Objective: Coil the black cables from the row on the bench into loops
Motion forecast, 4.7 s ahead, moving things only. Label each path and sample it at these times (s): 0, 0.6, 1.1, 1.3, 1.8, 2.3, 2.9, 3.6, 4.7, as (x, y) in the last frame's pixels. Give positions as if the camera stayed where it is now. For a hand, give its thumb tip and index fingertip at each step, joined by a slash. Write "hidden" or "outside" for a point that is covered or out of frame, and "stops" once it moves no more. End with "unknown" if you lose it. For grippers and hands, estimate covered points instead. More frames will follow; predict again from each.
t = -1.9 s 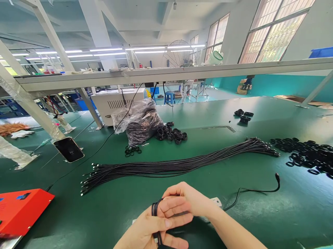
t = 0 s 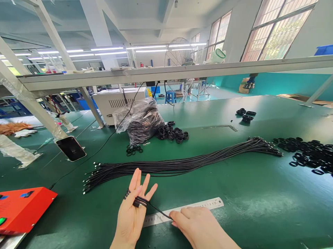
black cable: (139, 201) (162, 214) (141, 215) (140, 205) (152, 225) (156, 205) (154, 205) (155, 213) (161, 218)
left hand: (139, 183)/(138, 168) (173, 214)/(177, 200) (143, 190)/(152, 177) (140, 184)/(147, 171) (161, 204)/(176, 215) (154, 183)/(165, 181) (156, 187)/(161, 175) (168, 204)/(178, 216) (164, 191)/(182, 200)
right hand: (176, 218)/(172, 216) (172, 191)/(177, 194) (177, 216)/(176, 225) (174, 224)/(175, 231) (164, 198)/(167, 205) (175, 188)/(160, 184) (159, 213)/(150, 197) (171, 192)/(162, 196) (174, 201)/(170, 195)

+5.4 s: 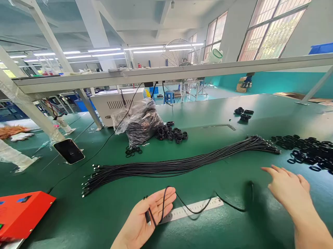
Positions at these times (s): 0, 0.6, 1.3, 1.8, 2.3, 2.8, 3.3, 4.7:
black cable: (180, 202) (158, 207) (164, 213) (154, 214) (148, 209) (146, 210) (156, 222) (148, 210)
left hand: (158, 193)/(170, 189) (172, 214)/(174, 209) (180, 219)/(190, 216) (167, 216)/(183, 202) (157, 197)/(168, 178) (146, 193)/(160, 174) (160, 200)/(171, 203) (146, 183)/(158, 176)
right hand: (269, 172)/(259, 169) (158, 212)/(149, 197) (159, 197)/(157, 208) (172, 186)/(167, 190) (162, 217)/(159, 216) (161, 231)/(161, 231) (167, 198)/(167, 204) (164, 237)/(155, 222)

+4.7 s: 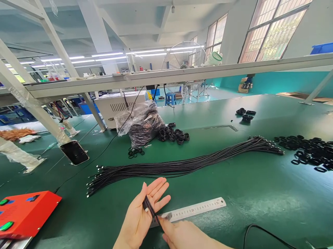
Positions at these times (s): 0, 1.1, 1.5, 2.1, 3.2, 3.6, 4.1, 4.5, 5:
black cable: (151, 210) (149, 210) (154, 209) (140, 217) (161, 212) (164, 212) (161, 209) (161, 208) (164, 211)
left hand: (149, 183)/(161, 176) (150, 189)/(162, 179) (157, 193)/(160, 182) (142, 191)/(154, 188) (162, 195)/(167, 190) (162, 197)/(172, 192) (163, 200)/(167, 212) (161, 201)/(167, 209) (165, 220)/(171, 230)
right hand: (167, 236)/(158, 222) (173, 222)/(164, 217) (176, 231)/(176, 231) (173, 203)/(166, 203) (170, 215)/(160, 205) (159, 230)/(156, 209) (170, 224)/(159, 196) (171, 208)/(160, 197) (175, 208)/(173, 209)

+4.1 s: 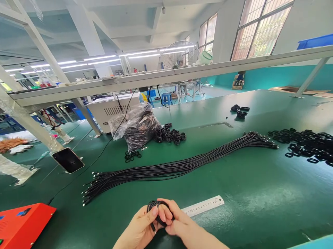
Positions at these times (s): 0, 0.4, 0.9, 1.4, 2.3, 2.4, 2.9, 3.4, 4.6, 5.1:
black cable: (158, 214) (158, 213) (162, 216) (169, 237) (170, 248) (170, 239) (164, 221) (166, 213) (170, 206) (173, 212)
left hand: (160, 204)/(164, 217) (158, 206)/(164, 214) (162, 225)/(169, 235) (154, 227)/outside (163, 222)/outside (164, 220)/outside (157, 196)/(165, 218) (152, 195)/(165, 188) (144, 195)/(150, 191) outside/(167, 243)
right hand: (169, 229)/(157, 200) (169, 212)/(158, 201) (173, 212)/(170, 213) outside/(186, 245) (183, 236)/outside (183, 235)/outside (181, 208)/(183, 232) (178, 211)/(183, 224) (179, 192)/(173, 195) (192, 199)/(179, 184)

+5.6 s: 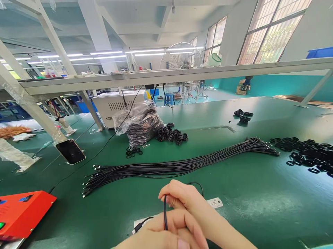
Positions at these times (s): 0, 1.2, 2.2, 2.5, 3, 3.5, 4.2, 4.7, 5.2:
black cable: (165, 211) (161, 182) (161, 190) (161, 188) (164, 187) (148, 180) (157, 184) (163, 192) (153, 184)
left hand: (187, 243)/(200, 239) (170, 182)/(181, 173) (178, 199)/(193, 187) (179, 187)/(191, 190) (179, 184)/(191, 182) (157, 163)/(164, 151) (165, 165)/(175, 165) (167, 168)/(187, 180) (163, 166)/(177, 162)
right hand: (167, 196)/(160, 201) (166, 172)/(167, 172) (165, 169)/(159, 182) (167, 169)/(165, 179) (168, 163)/(168, 172) (152, 178)/(155, 185) (174, 172)/(169, 174) (171, 147)/(172, 154) (166, 162)/(168, 170)

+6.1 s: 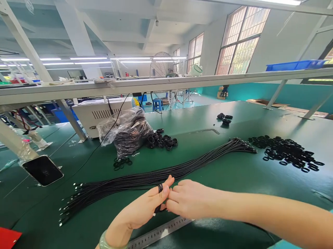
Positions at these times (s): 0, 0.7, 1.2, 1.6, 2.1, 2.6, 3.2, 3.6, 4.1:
black cable: (159, 198) (157, 202) (151, 189) (156, 189) (163, 203) (159, 204) (156, 202) (146, 184) (158, 197)
left hand: (168, 185)/(172, 177) (171, 194)/(183, 189) (159, 177)/(166, 166) (165, 184)/(166, 166) (176, 193)/(175, 226) (173, 197)/(184, 200) (168, 186)/(181, 206) (148, 165)/(157, 159) (165, 179)/(171, 205)
right hand: (174, 205)/(174, 209) (169, 170)/(173, 175) (160, 197)/(162, 212) (164, 202)/(166, 214) (173, 189)/(173, 189) (183, 180)/(172, 171) (166, 183)/(161, 188) (168, 215)/(164, 212) (168, 179)/(173, 187)

